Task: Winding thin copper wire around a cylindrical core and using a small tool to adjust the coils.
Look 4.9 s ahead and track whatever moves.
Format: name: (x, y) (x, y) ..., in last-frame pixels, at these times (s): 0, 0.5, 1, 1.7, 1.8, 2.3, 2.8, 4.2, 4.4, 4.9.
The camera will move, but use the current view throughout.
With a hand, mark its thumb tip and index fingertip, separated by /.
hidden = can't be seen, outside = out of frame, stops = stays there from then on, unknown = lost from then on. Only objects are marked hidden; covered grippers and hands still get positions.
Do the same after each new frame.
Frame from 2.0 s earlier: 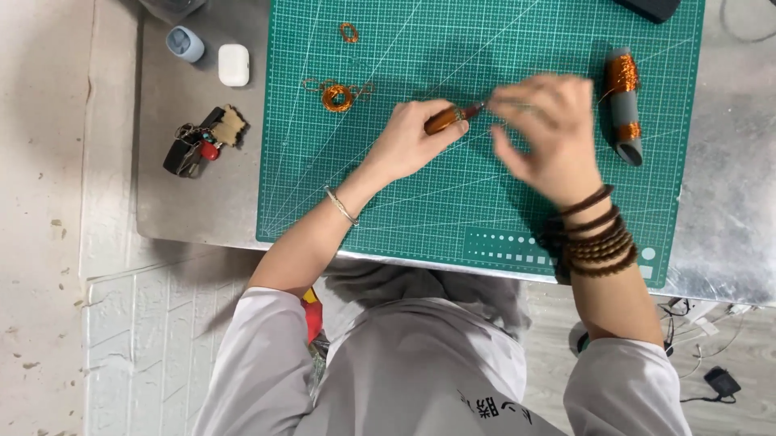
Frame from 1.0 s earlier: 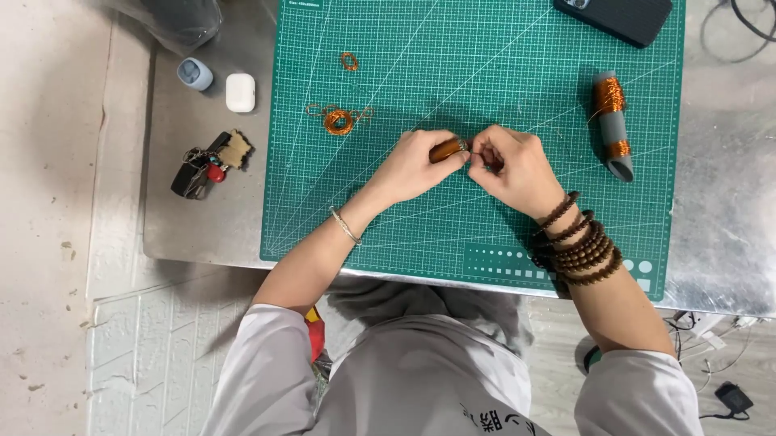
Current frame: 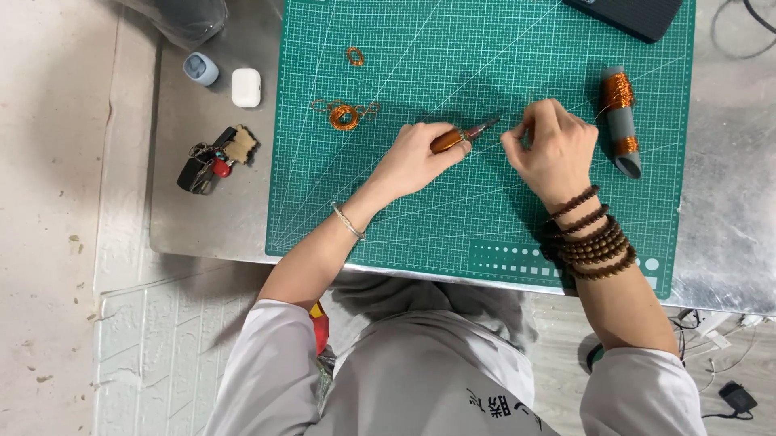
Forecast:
copper-wound cylindrical tool with pointed tip: (450, 140) (442, 125) (451, 140) (465, 145) (464, 145) (462, 147) (461, 149) stops
left hand: (462, 148)/(454, 161) (464, 132)/(457, 148) (468, 148)/(477, 140) (466, 143)/(489, 135) (462, 139)/(485, 131) (455, 138)/(482, 132) (455, 139)/(481, 134) (463, 148)/(482, 139) (461, 149)/(482, 139) (468, 151)/(481, 143)
right hand: (526, 125)/(527, 128) (535, 110)/(528, 97) (493, 135)/(485, 128) (502, 130)/(515, 119) (499, 129)/(503, 127) (495, 141)/(497, 134) (494, 138)/(493, 132) (486, 151)/(489, 150) (486, 152)/(488, 151) (490, 146)/(492, 149)

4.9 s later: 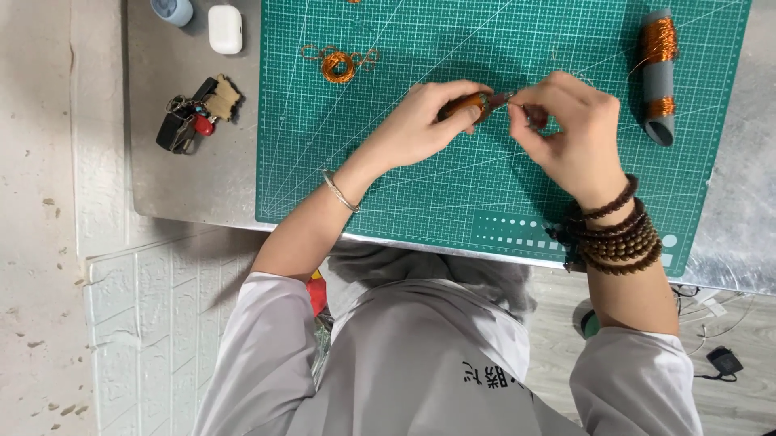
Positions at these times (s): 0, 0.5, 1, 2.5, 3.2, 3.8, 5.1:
copper-wound cylindrical tool with pointed tip: (467, 108) (473, 100) (468, 85) (465, 85) (467, 84) (465, 98) (470, 112)
left hand: (482, 109)/(498, 101) (478, 111)/(475, 89) (495, 111)/(501, 114) (489, 117)/(491, 125) (490, 114)/(497, 115) (482, 123)/(470, 82) (487, 124)/(483, 90)
right hand: (508, 104)/(510, 108) (515, 87)/(512, 92) (533, 85)/(534, 88) (531, 113)/(513, 94) (540, 102)/(529, 88) (500, 99)/(495, 97) (504, 99)/(504, 96)

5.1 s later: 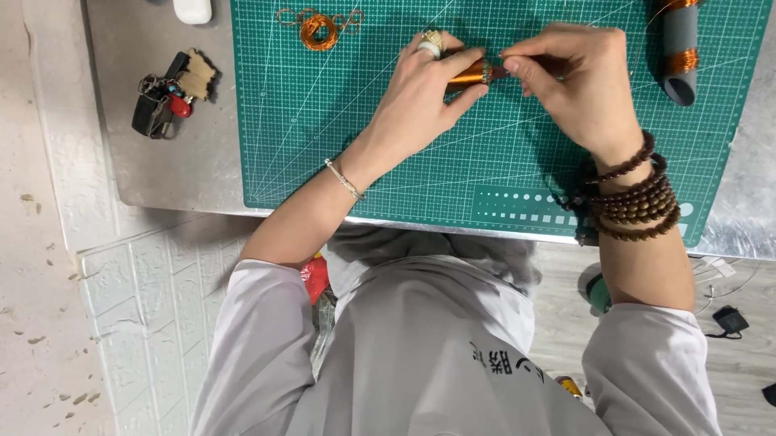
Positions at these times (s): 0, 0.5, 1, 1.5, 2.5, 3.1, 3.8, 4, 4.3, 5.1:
left hand: (485, 88)/(480, 48) (485, 89)/(480, 47) (484, 69)/(489, 59) (478, 65)/(480, 75) (472, 55)/(479, 52) (481, 60)/(485, 57) (464, 92)/(467, 55) (462, 88)/(469, 54) (461, 87)/(469, 54) (444, 99)/(458, 58)
right hand: (504, 59)/(504, 54) (494, 76)/(498, 72) (504, 59)/(501, 59) (495, 66)/(490, 73) (503, 53)/(502, 61) (496, 58)/(495, 67) (508, 68)/(508, 68) (504, 71)/(507, 72) (501, 74)/(504, 74) (494, 71)/(494, 59)

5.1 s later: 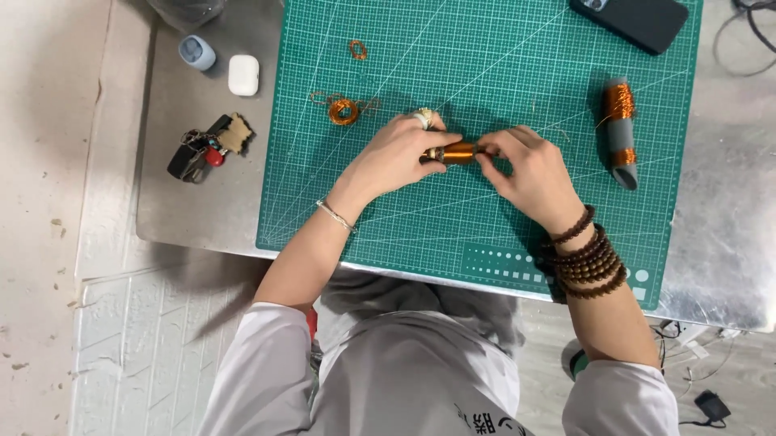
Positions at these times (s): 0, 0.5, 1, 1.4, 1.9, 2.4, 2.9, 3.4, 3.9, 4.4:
right hand: (481, 154)/(482, 145) (494, 152)/(495, 154) (492, 156)/(493, 157) (484, 156)/(485, 153) (489, 155)/(489, 157) (485, 155)/(484, 157) (488, 157)/(489, 158) (482, 155)/(483, 157) (485, 156)/(485, 157) (481, 155)/(490, 158)

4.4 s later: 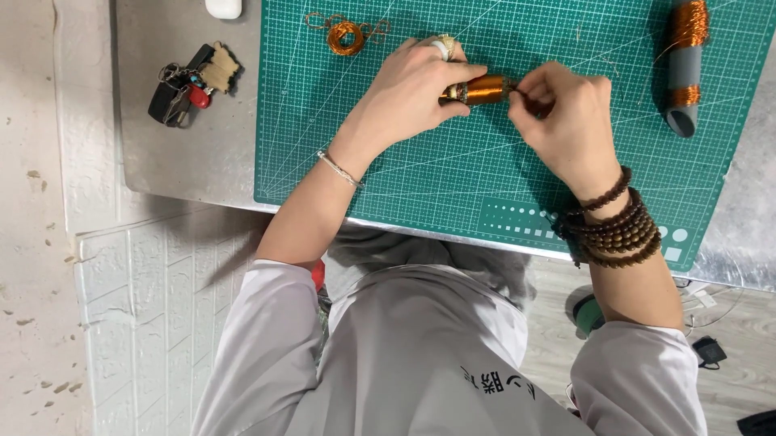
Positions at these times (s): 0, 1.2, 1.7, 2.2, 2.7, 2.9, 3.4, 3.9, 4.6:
left hand: (463, 112)/(482, 64) (463, 104)/(467, 84) (460, 89)/(462, 81) (457, 89)/(464, 81) (446, 82)/(445, 79) (443, 80)/(441, 78) (438, 77)/(435, 77) (454, 90)/(453, 76) (456, 96)/(457, 96)
right hand: (512, 91)/(522, 95) (520, 85)/(515, 92) (518, 84)/(512, 88) (519, 93)/(511, 76) (511, 99)/(506, 72) (514, 99)/(506, 72) (508, 95)/(505, 74) (508, 97)/(504, 73) (508, 97)/(497, 73)

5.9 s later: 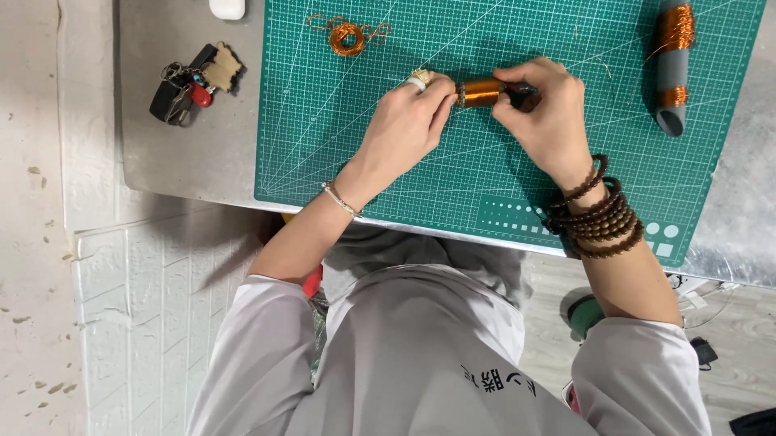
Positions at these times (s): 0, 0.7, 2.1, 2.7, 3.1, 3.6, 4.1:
left hand: (450, 96)/(451, 94) (450, 93)/(451, 98) (454, 94)/(452, 96) (454, 95)/(457, 96) (455, 96)/(458, 98) (454, 93)/(455, 95) (443, 81)/(448, 85)
right hand: (500, 95)/(494, 75) (500, 104)/(496, 75) (475, 105)/(478, 80) (473, 104)/(482, 84) (474, 104)/(482, 84) (479, 98)/(478, 78) (478, 97)/(476, 74)

